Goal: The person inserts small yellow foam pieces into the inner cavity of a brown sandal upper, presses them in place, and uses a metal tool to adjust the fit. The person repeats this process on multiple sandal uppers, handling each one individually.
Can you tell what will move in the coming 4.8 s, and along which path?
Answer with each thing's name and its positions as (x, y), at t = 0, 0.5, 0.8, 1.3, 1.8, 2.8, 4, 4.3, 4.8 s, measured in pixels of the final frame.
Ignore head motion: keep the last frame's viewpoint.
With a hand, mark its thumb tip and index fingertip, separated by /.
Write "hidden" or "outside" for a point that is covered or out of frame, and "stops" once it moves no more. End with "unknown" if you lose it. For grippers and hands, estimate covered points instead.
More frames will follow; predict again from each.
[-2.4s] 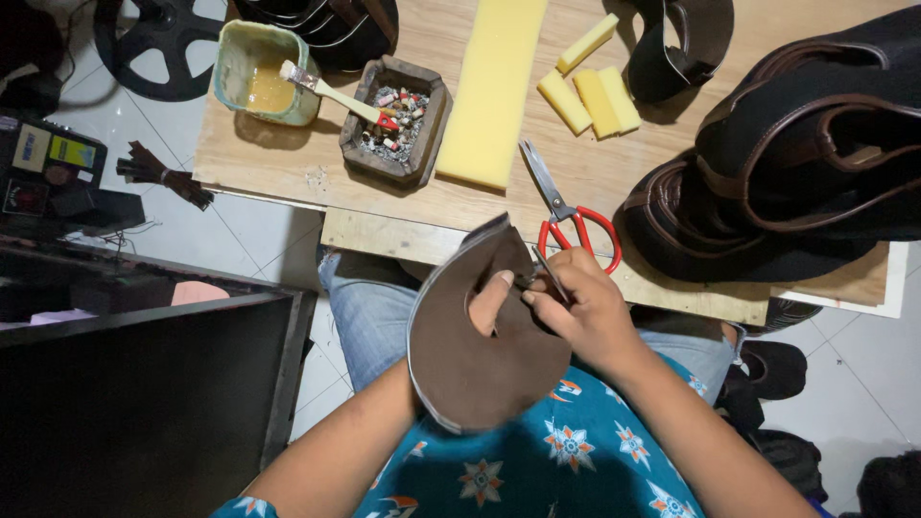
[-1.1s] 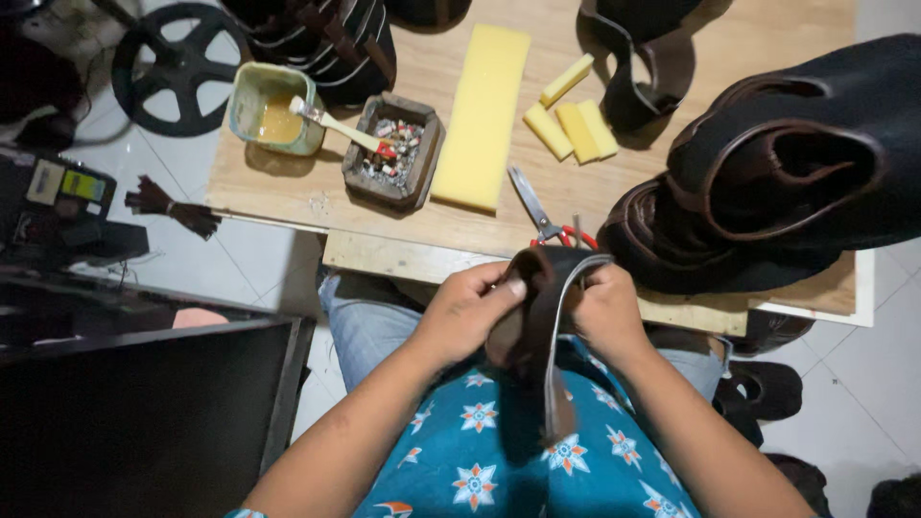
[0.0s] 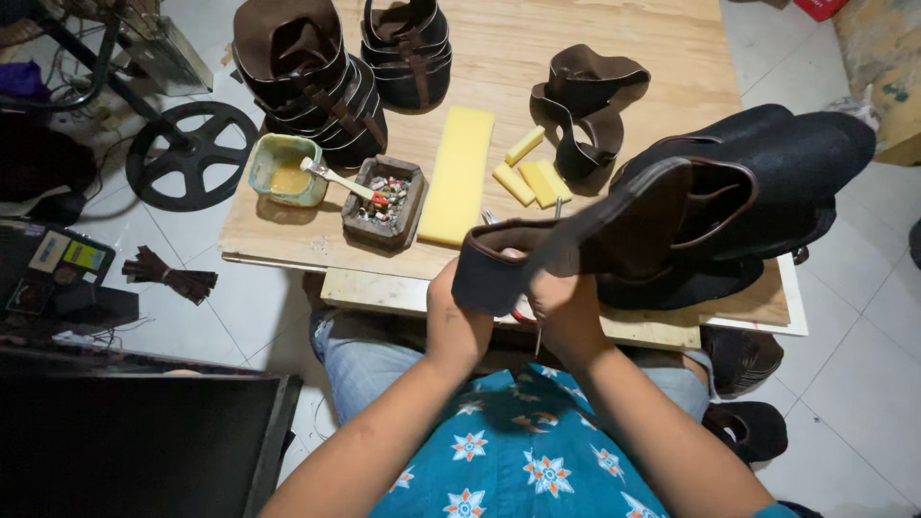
black sandal upper with brown lining: (576, 237) (557, 207) (537, 287) (379, 316) (434, 402) (495, 279) (513, 206) (500, 195) (501, 222)
thin metal tool: (540, 334) (533, 330) (541, 308) (555, 273) (502, 305) (547, 253) (597, 275) (585, 272) hidden
left hand: (489, 268)/(508, 253) (486, 274)/(489, 282) (478, 322)/(490, 293) (465, 316)/(473, 303) (461, 290)/(458, 302) (440, 244)/(486, 259) (501, 325)/(502, 294) (502, 320)/(491, 313) (464, 298)/(477, 293)
right hand: (507, 255)/(498, 243) (520, 257)/(518, 250) (519, 279)/(531, 283) (536, 272)/(520, 274) (495, 338)/(497, 334) (553, 260)/(541, 233) (539, 303)/(530, 295) (534, 294)/(527, 300) (518, 330)/(509, 317)

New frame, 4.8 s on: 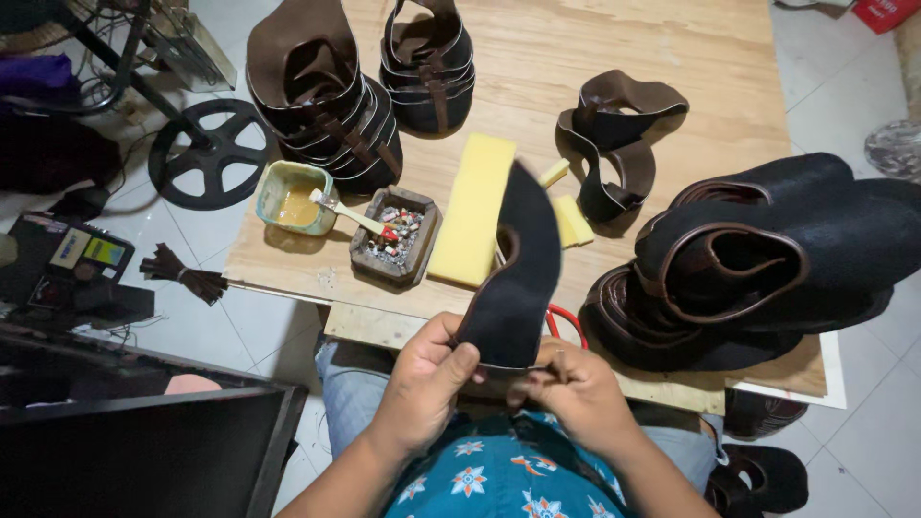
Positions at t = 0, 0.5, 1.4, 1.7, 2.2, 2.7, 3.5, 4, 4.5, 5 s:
black sandal upper with brown lining: (515, 273) (496, 177) (417, 26) stops
black sandal upper with brown lining: (627, 108) (627, 108) (627, 108) (638, 107) (516, 99) (439, 249) (516, 349) (516, 375) stops
thin metal tool: hidden hidden (515, 131) (588, 95) hidden hidden hidden hidden hidden hidden
red-handled scissors: (558, 319) (558, 319) (558, 319) (558, 319) (558, 319) (558, 319) (504, 315) (505, 354) (492, 351) (484, 341)
left hand: (472, 353)/(486, 345) (453, 306)/(446, 311) (472, 321)/(456, 327) (472, 322)/(455, 328) (471, 315)/(456, 318) (455, 313)/(459, 295) (436, 308)/(410, 296) (469, 327)/(422, 317) stops
right hand: (527, 382)/(518, 366) (516, 248)/(521, 231) (517, 145)/(526, 122) (597, 113)/(608, 100) (533, 186)/(536, 175) (546, 348)/(552, 322) (564, 397)/(555, 375) (554, 419)/(540, 393) (549, 435)/(534, 404) (538, 422)/(524, 390)

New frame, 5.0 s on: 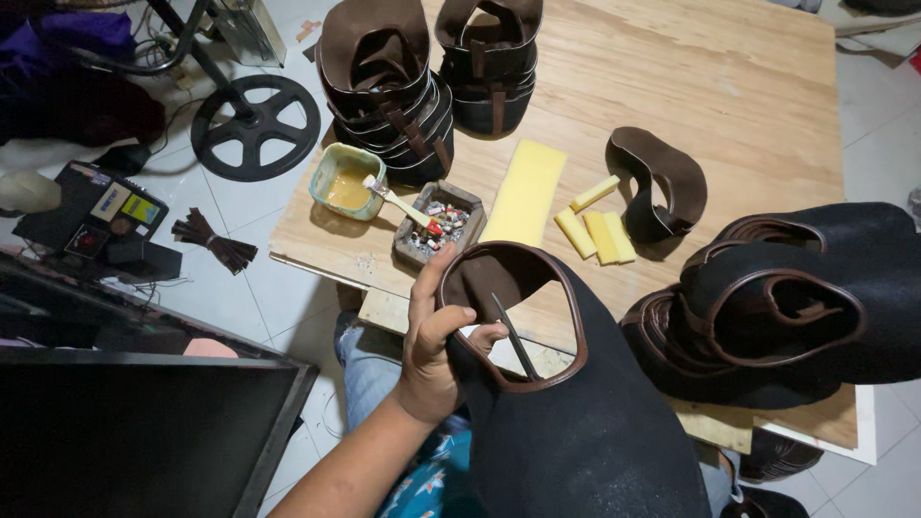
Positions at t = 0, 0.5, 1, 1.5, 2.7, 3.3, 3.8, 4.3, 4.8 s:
black sandal upper with brown lining: (561, 381) (414, 291) (435, 296) (423, 313) (425, 343) (435, 344) (443, 358) (440, 369) (454, 325)
thin metal tool: hidden hidden hidden (569, 233) (520, 310) (502, 318) (487, 324) (528, 322) hidden
small yellow foam piece: (576, 233) (576, 233) (576, 233) (540, 259) (488, 322) (495, 302) (501, 319) (506, 335) (533, 316)
red-handled scissors: (518, 345) (562, 321) (547, 284) stops
left hand: (503, 328)/(463, 314) (483, 350)/(453, 303) (482, 368)/(460, 340) (491, 380)/(481, 343) (476, 332)/(467, 324) (479, 329)/(472, 310) (482, 341)/(482, 319) (488, 349)/(491, 317) (331, 279)/(342, 279)
right hand: (558, 434)/(544, 400) (546, 357)/(571, 336) (560, 266)/(572, 268) (546, 254)/(552, 251) (514, 326)/(512, 309) (502, 321)/(506, 301) (490, 330)/(503, 331) (507, 341)/(511, 327) (526, 326)/(531, 318)

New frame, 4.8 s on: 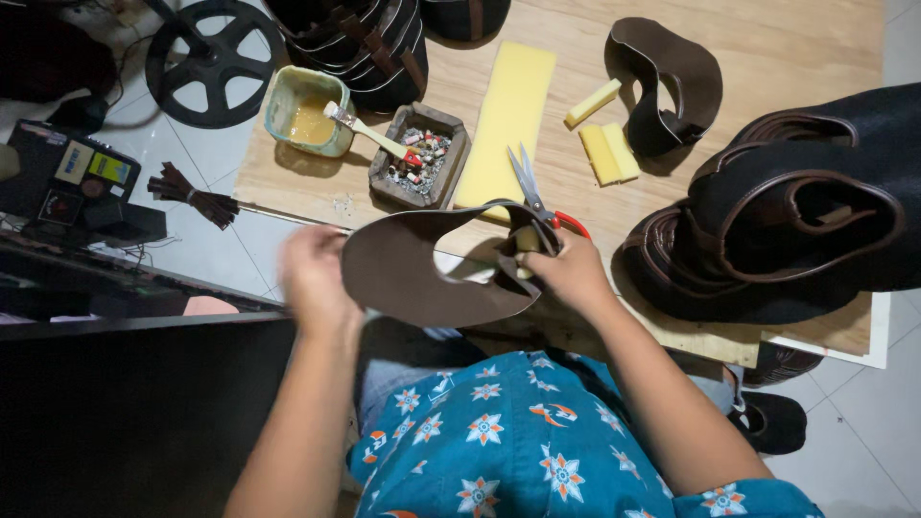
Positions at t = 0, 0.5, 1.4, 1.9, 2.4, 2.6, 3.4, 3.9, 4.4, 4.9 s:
black sandal upper with brown lining: (446, 263) (451, 277) (461, 284) (458, 289) (453, 285) (453, 290) (462, 299) stops
left hand: (307, 226)/(320, 225) (517, 248)/(514, 256) (508, 256)/(503, 284) (498, 257)/(506, 274) (500, 253)/(502, 266) (506, 252)/(515, 251) (508, 266)/(519, 263) (508, 270)/(520, 269) (506, 265)/(525, 265) (504, 260)/(523, 262)
right hand: (523, 258)/(528, 249) (525, 249)/(546, 233) (523, 257)/(539, 251) (524, 266)/(532, 255) (515, 248)/(536, 213) (509, 250)/(521, 220) (525, 251)/(537, 240) (522, 265)/(535, 249) (530, 268)/(537, 242) (526, 268)/(536, 258)

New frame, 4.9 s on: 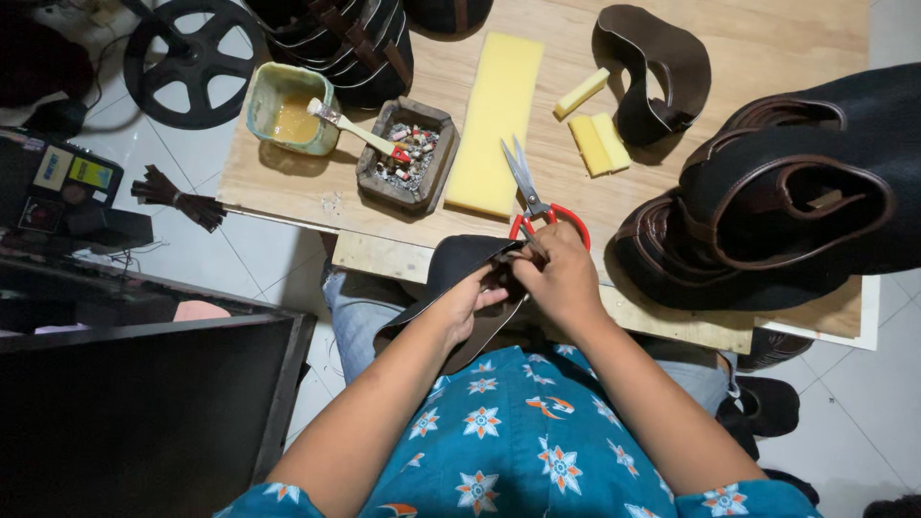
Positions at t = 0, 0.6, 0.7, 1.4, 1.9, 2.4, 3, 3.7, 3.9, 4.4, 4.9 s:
thin metal tool: (532, 245) (529, 249) (528, 249) (523, 254) (520, 251) (517, 258) (599, 239) (589, 250) (591, 250) (576, 258) (574, 256)
right hand: (519, 262)/(529, 252) (522, 260)/(538, 260) (533, 250)/(537, 258) (514, 267)/(531, 242) (520, 261)/(530, 249) (526, 283)/(540, 250) (597, 231)/(582, 238) (581, 243)/(572, 263) (587, 245)/(576, 255) (562, 257)/(552, 269) (560, 254)/(545, 268)

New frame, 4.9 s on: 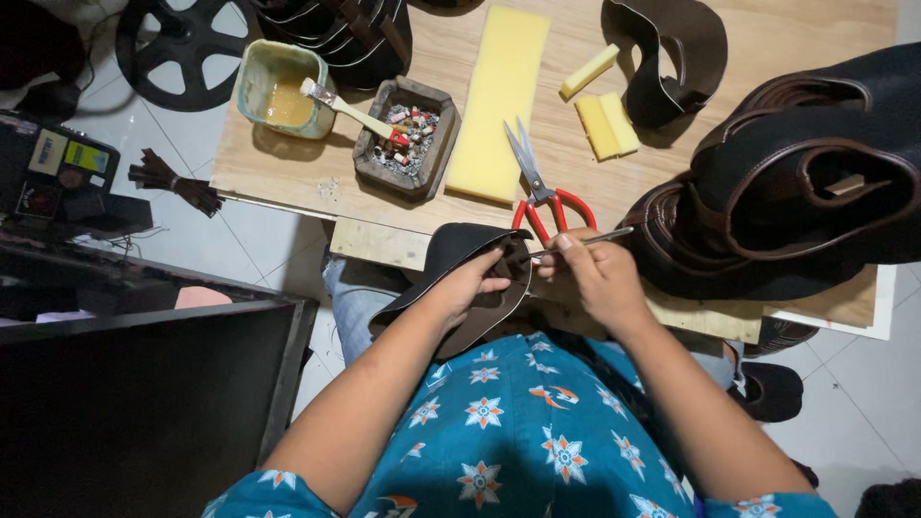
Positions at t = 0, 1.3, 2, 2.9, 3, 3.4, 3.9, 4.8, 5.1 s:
black sandal upper with brown lining: (458, 288) (462, 289) (469, 271) (442, 273) (449, 312) (408, 299) (394, 297) (396, 304) (397, 305)
thin metal tool: (578, 243) (536, 252) (581, 215) (527, 271) hidden hidden hidden (567, 314) (562, 327)
left hand: (500, 248)/(516, 247) (509, 247)/(522, 241) (532, 302)/(525, 251) (488, 290)/(501, 268) (481, 301)/(491, 278) (479, 296)/(486, 272) (477, 298)/(484, 262) (473, 319)/(495, 281) (478, 317)/(499, 281)
right hand: (564, 241)/(548, 255) (520, 276)/(532, 260) (555, 228)/(554, 229) (501, 285)/(521, 275) (517, 263)/(531, 271) (512, 290)/(520, 283) (563, 267)/(544, 264) (538, 314)/(537, 312) (528, 324)/(530, 320)

